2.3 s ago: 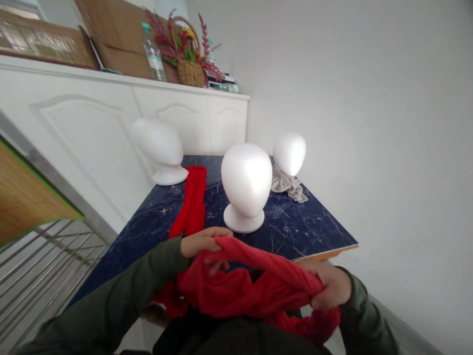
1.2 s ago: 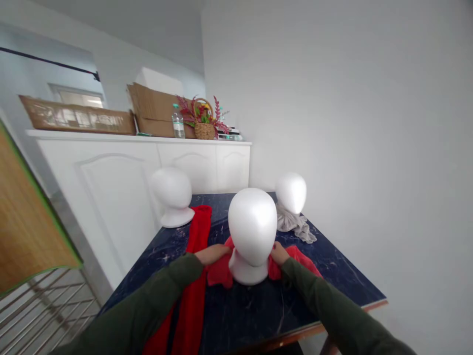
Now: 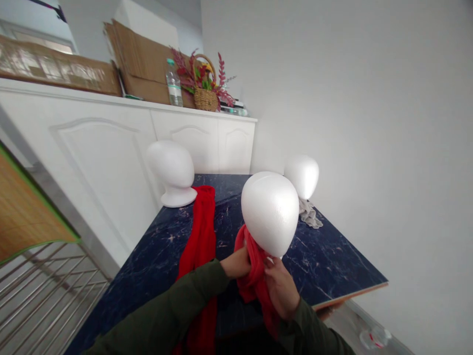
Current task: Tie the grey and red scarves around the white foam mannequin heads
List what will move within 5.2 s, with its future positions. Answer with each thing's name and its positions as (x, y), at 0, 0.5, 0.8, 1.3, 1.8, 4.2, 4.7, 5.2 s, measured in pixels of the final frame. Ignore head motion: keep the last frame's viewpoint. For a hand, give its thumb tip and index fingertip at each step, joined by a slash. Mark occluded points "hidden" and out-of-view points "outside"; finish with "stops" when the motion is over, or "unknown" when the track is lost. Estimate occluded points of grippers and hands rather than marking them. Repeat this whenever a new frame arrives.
white foam mannequin head: (269, 219) (269, 219) (269, 219) (313, 213) (335, 203) stops
white foam mannequin head: (172, 172) (172, 172) (172, 172) (172, 172) (172, 172) (254, 218) (255, 224) (255, 224)
coral red scarf: (253, 269) (258, 267) (264, 256) (301, 248) (322, 230) stops
deep red scarf: (200, 242) (200, 242) (200, 242) (200, 242) (200, 242) hidden hidden (323, 331)
right hand: (265, 270)/(263, 252) (267, 260)/(268, 261) (283, 253)/(280, 237) (312, 249)/(310, 238) (327, 235)/(333, 226) unknown

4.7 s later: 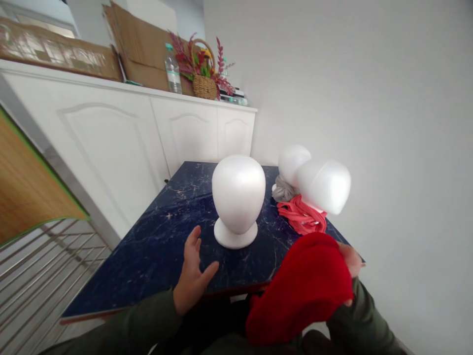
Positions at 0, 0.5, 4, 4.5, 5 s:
white foam mannequin head: (238, 200) (238, 200) (242, 208) (343, 226) (340, 221)
deep red scarf: hidden (279, 275) (242, 264) (321, 261) (320, 259)
left hand: (217, 255)/(199, 227) (245, 278)/(258, 272) (221, 244)/(232, 221) (301, 259)/(310, 237) (305, 259)/(304, 233)

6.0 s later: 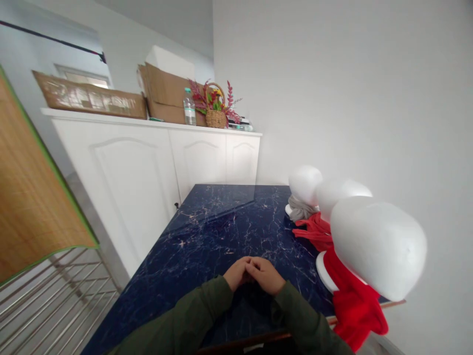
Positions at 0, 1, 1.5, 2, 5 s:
deep red scarf: (353, 301) (353, 301) (353, 301) (353, 301) (291, 222)
left hand: (255, 268)/(259, 265) (254, 268)/(258, 267) (255, 268)/(258, 267) (254, 268)/(259, 267) (224, 183)/(224, 186)
right hand: (248, 266)/(253, 276) (249, 267)/(249, 279) (249, 267)/(248, 278) (249, 268)/(246, 277) (296, 178)/(293, 178)

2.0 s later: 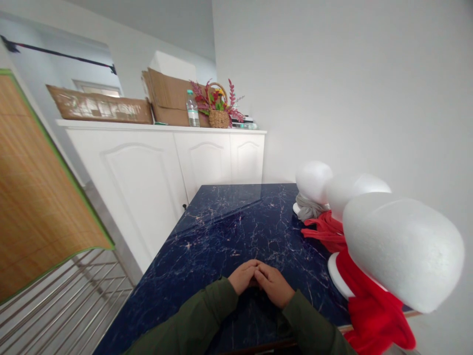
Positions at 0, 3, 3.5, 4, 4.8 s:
white foam mannequin head: (397, 255) (397, 255) (397, 255) (397, 255) (261, 206)
deep red scarf: (374, 309) (298, 222) (288, 185) (211, 257) (236, 254)
left hand: (260, 271)/(265, 270) (228, 183)/(227, 186) (203, 149)/(208, 152) unknown
right hand: (254, 271)/(253, 281) (303, 175)/(299, 175) (325, 192)/(308, 170) (201, 276)/(207, 244) (269, 243)/(271, 223)

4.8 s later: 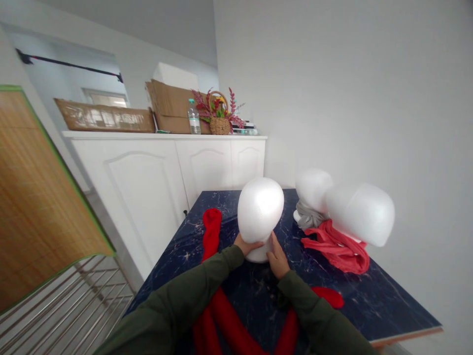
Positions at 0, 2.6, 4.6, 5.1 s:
white foam mannequin head: (358, 219) (356, 232) (302, 237) (301, 237)
white foam mannequin head: (259, 217) (189, 204) stops
coral red scarf: (338, 248) (326, 254) (231, 266) (234, 284)
left hand: (262, 243)/(257, 228) (352, 298)/(319, 246) (219, 190)/(220, 183) (278, 266)/(272, 237)
right hand: (268, 254)/(270, 232) (346, 262)/(337, 265) outside (305, 284)/(308, 257)

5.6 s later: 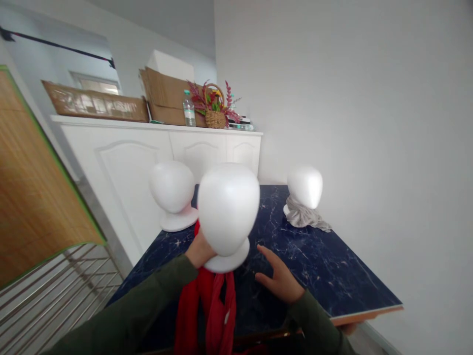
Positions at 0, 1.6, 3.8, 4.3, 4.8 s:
white foam mannequin head: (228, 215) (161, 212) stops
white foam mannequin head: (305, 192) hidden (306, 227) stops
grey scarf: (305, 216) hidden hidden (227, 268) (236, 293)
left hand: (226, 244)/(223, 221) (244, 310)/(256, 309) unknown

